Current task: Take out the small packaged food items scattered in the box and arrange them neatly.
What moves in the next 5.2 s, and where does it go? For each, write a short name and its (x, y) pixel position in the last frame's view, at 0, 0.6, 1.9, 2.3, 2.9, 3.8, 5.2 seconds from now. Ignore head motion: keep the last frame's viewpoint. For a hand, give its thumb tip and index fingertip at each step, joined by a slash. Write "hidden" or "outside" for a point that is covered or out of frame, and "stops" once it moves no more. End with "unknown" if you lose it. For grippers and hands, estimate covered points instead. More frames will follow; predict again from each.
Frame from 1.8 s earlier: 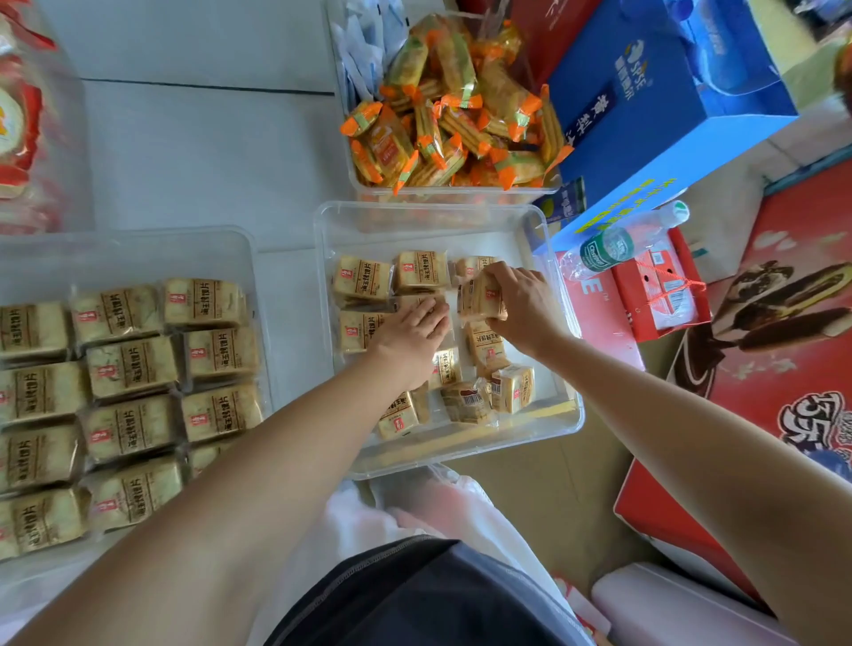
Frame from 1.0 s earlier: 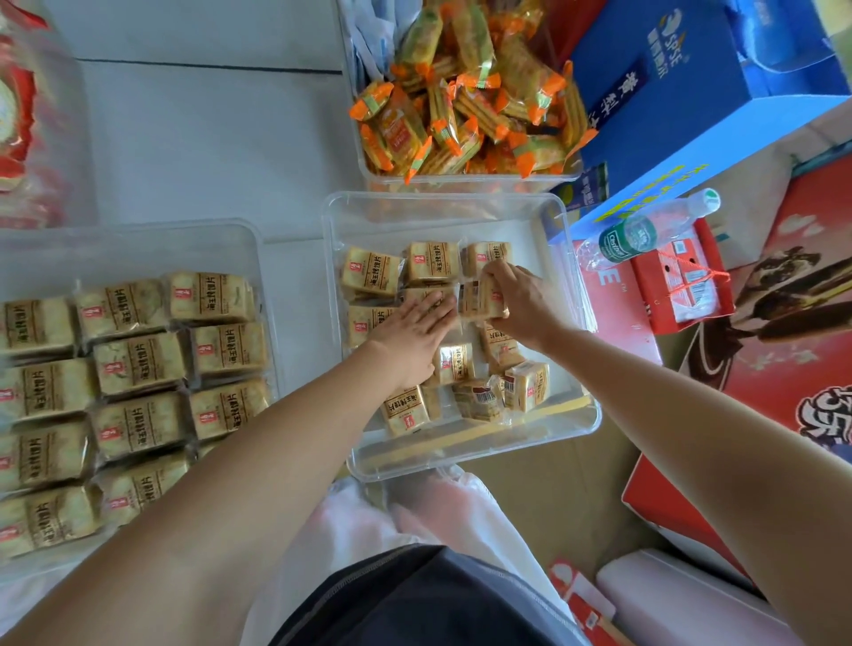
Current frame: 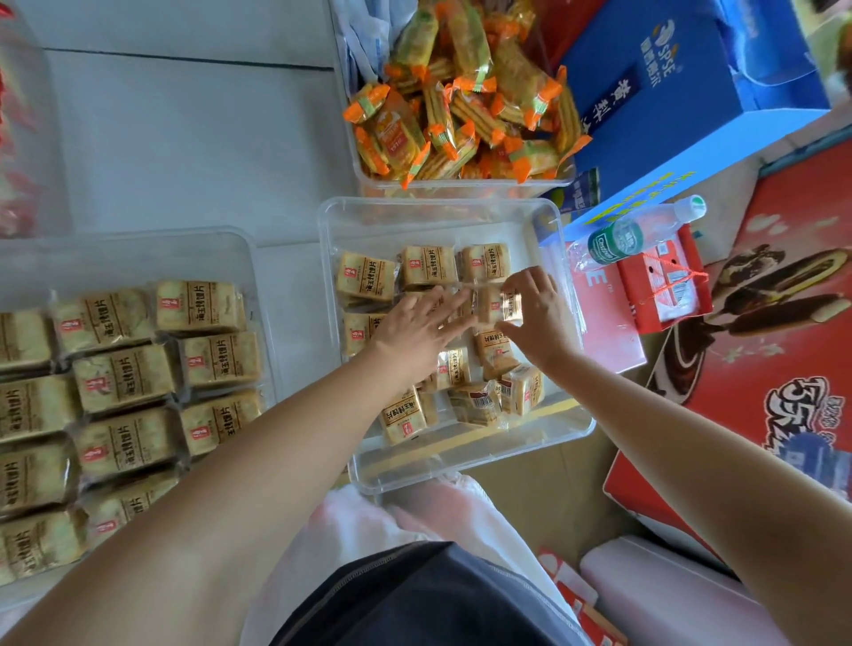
small tan wrapped cake packet: (498, 305) (501, 299) (489, 313) (479, 309) (480, 314) (484, 308) (494, 313)
small tan wrapped cake packet: (451, 368) (451, 368) (451, 368) (451, 368) (451, 368) (451, 368) (431, 359)
left hand: (429, 343)/(477, 305) (439, 331)/(498, 304) (437, 334)/(459, 282) (442, 347)/(447, 292) (443, 346)/(448, 292) (444, 345)/(446, 288) (371, 355)/(369, 297)
right hand: (502, 324)/(509, 293) (506, 324)/(510, 313) (477, 326)/(483, 300) (464, 311)/(470, 293) (480, 332)/(488, 297) (467, 326)/(479, 296) (416, 381)/(414, 352)

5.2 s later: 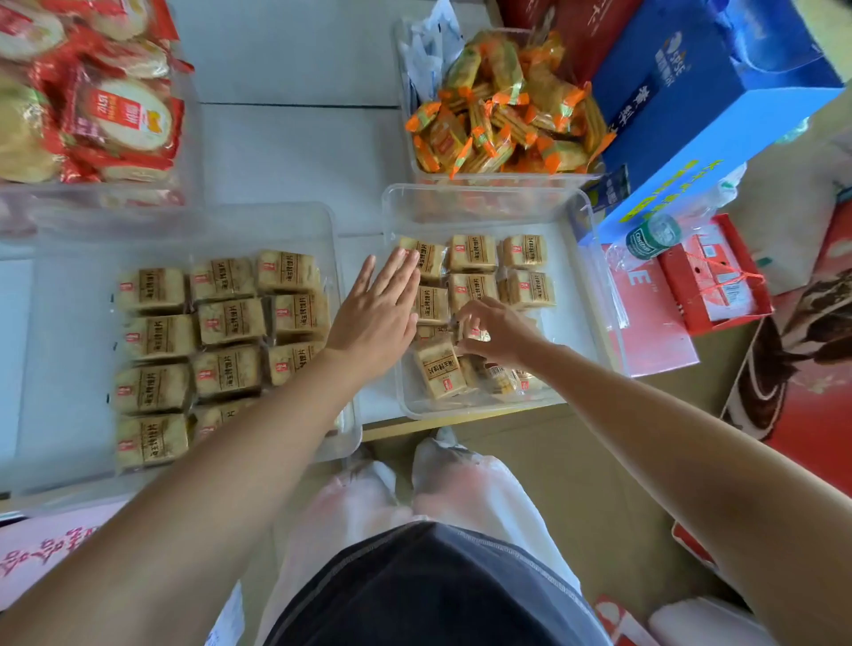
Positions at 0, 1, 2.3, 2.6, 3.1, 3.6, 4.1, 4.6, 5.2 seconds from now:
small tan wrapped cake packet: (473, 332) (451, 295) (440, 338) stops
small tan wrapped cake packet: (519, 339) (519, 339) (519, 339) (519, 339) (519, 339) (519, 339) (519, 339) (522, 347) (505, 301)
left hand: (419, 304)/(419, 259) (446, 292)/(431, 271) (412, 318)/(414, 273) (412, 319)/(410, 279) (413, 319)/(409, 283) (428, 315)/(418, 288) (449, 335)/(460, 308) (464, 347)/(484, 322) (496, 326)/(488, 274)
right hand: (458, 342)/(457, 320) (466, 290)/(467, 265) (440, 358)/(432, 319) (449, 357)/(442, 318) (448, 351)/(444, 320) (481, 347)/(480, 318) (515, 315)/(497, 314) (520, 354)/(515, 338) (524, 307)/(524, 289)

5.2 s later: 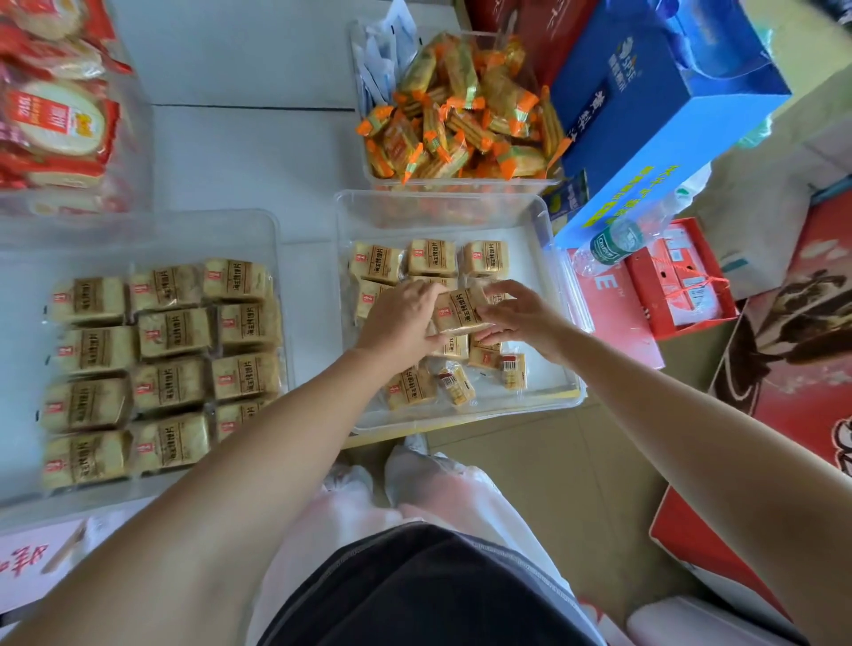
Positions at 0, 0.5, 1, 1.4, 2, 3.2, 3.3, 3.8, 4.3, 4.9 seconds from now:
small tan wrapped cake packet: (459, 309) (449, 331) (448, 331) stops
small tan wrapped cake packet: (457, 385) (457, 385) (457, 385) (454, 371) (456, 331) (431, 376) (422, 380) (396, 391) stops
left hand: (450, 334)/(442, 282) (422, 356)/(422, 296) (415, 353)/(439, 316) (391, 324)/(426, 298) (455, 351)/(435, 299) (388, 363)/(392, 333) (380, 369)/(386, 338) (361, 355)/(366, 329) (409, 359)/(424, 325) (436, 367)/(461, 333)
right hand: (478, 315)/(480, 297) (461, 352)/(459, 311) (451, 340)/(453, 315) (448, 376)/(457, 350) (480, 327)/(463, 299) (442, 393)/(427, 350) (432, 398)/(417, 357) (410, 372)/(420, 371) (465, 347)/(461, 348) (501, 360)/(509, 351)

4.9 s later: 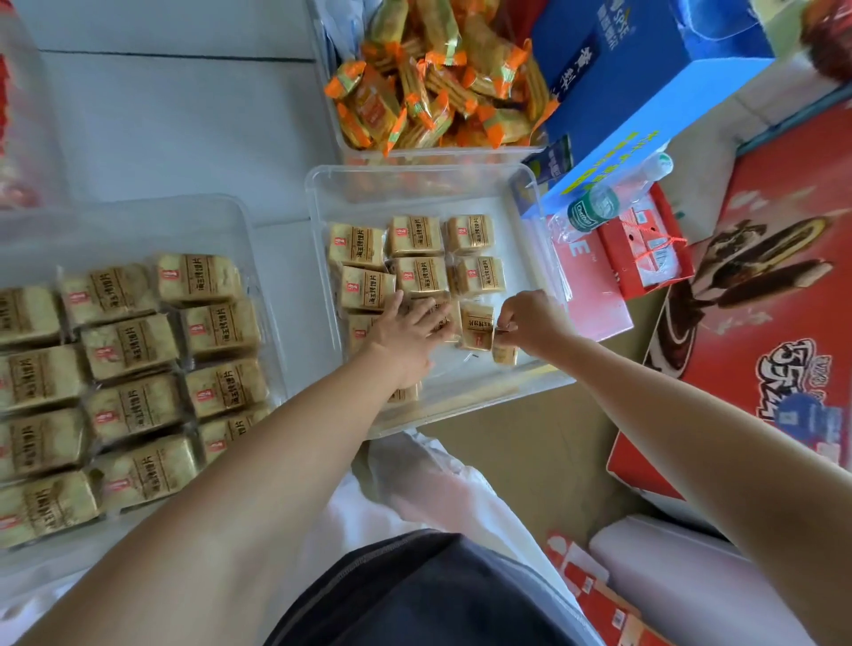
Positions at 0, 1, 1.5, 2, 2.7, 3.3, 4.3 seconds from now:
small tan wrapped cake packet: (505, 349) (472, 304) (470, 306) (477, 319) (449, 365) (445, 363) (444, 360)
small tan wrapped cake packet: (475, 326) (475, 326) (475, 326) (475, 326) (475, 326) (475, 326) (483, 342)
left hand: (432, 354)/(454, 315) (459, 285)/(458, 286) (483, 309)/(465, 276) (478, 311)/(454, 306) (386, 352)/(422, 322) (402, 341)/(446, 318) (437, 355)/(448, 300)
right hand: (496, 341)/(503, 331) (484, 306)/(477, 287) (489, 312)/(486, 303) (468, 346)/(475, 302) (457, 363)/(446, 344) (452, 375)/(469, 357) (487, 325)/(499, 318)

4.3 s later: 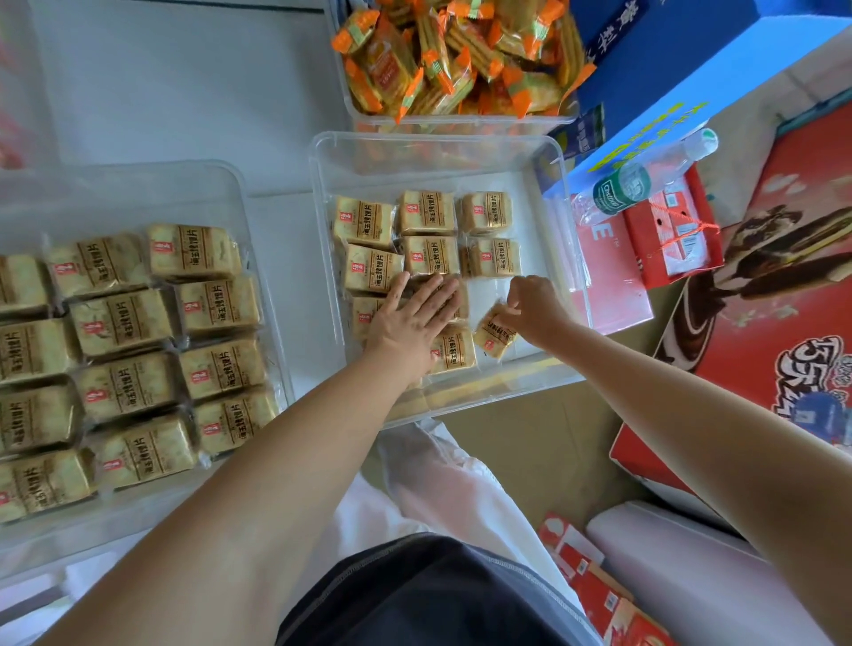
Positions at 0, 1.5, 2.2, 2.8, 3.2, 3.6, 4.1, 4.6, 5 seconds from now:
left hand: (445, 342)/(459, 285) (444, 338)/(428, 267) (442, 341)/(427, 268) (445, 353)/(464, 303) (443, 355)/(457, 313) (445, 351)/(454, 305) (438, 341)/(437, 291) (420, 286)/(420, 256) (364, 303)/(340, 242)
right hand: (500, 313)/(513, 306) (457, 294)/(474, 288) (453, 314)/(474, 286) (522, 295)/(530, 275) (483, 316)/(477, 295) (470, 323)/(474, 298) (459, 344)/(458, 334) (444, 322)/(437, 308) (389, 348)/(386, 274)

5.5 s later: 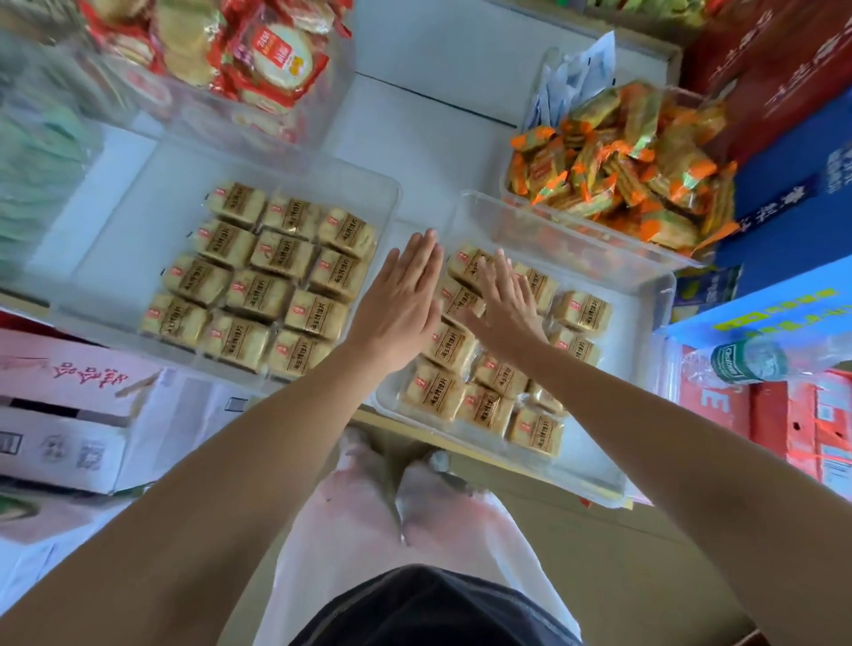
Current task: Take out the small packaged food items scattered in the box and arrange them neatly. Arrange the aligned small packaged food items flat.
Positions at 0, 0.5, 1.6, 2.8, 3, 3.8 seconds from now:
left hand: (440, 290)/(433, 236) (437, 287)/(434, 240) (440, 367)/(413, 318) (490, 320)/(476, 278) (488, 323)/(476, 279) (488, 326)/(487, 272)
right hand: (458, 307)/(484, 258) (441, 306)/(458, 260) (448, 382)/(428, 313) (506, 340)/(502, 272) (509, 366)/(506, 281) (504, 351)/(516, 279)

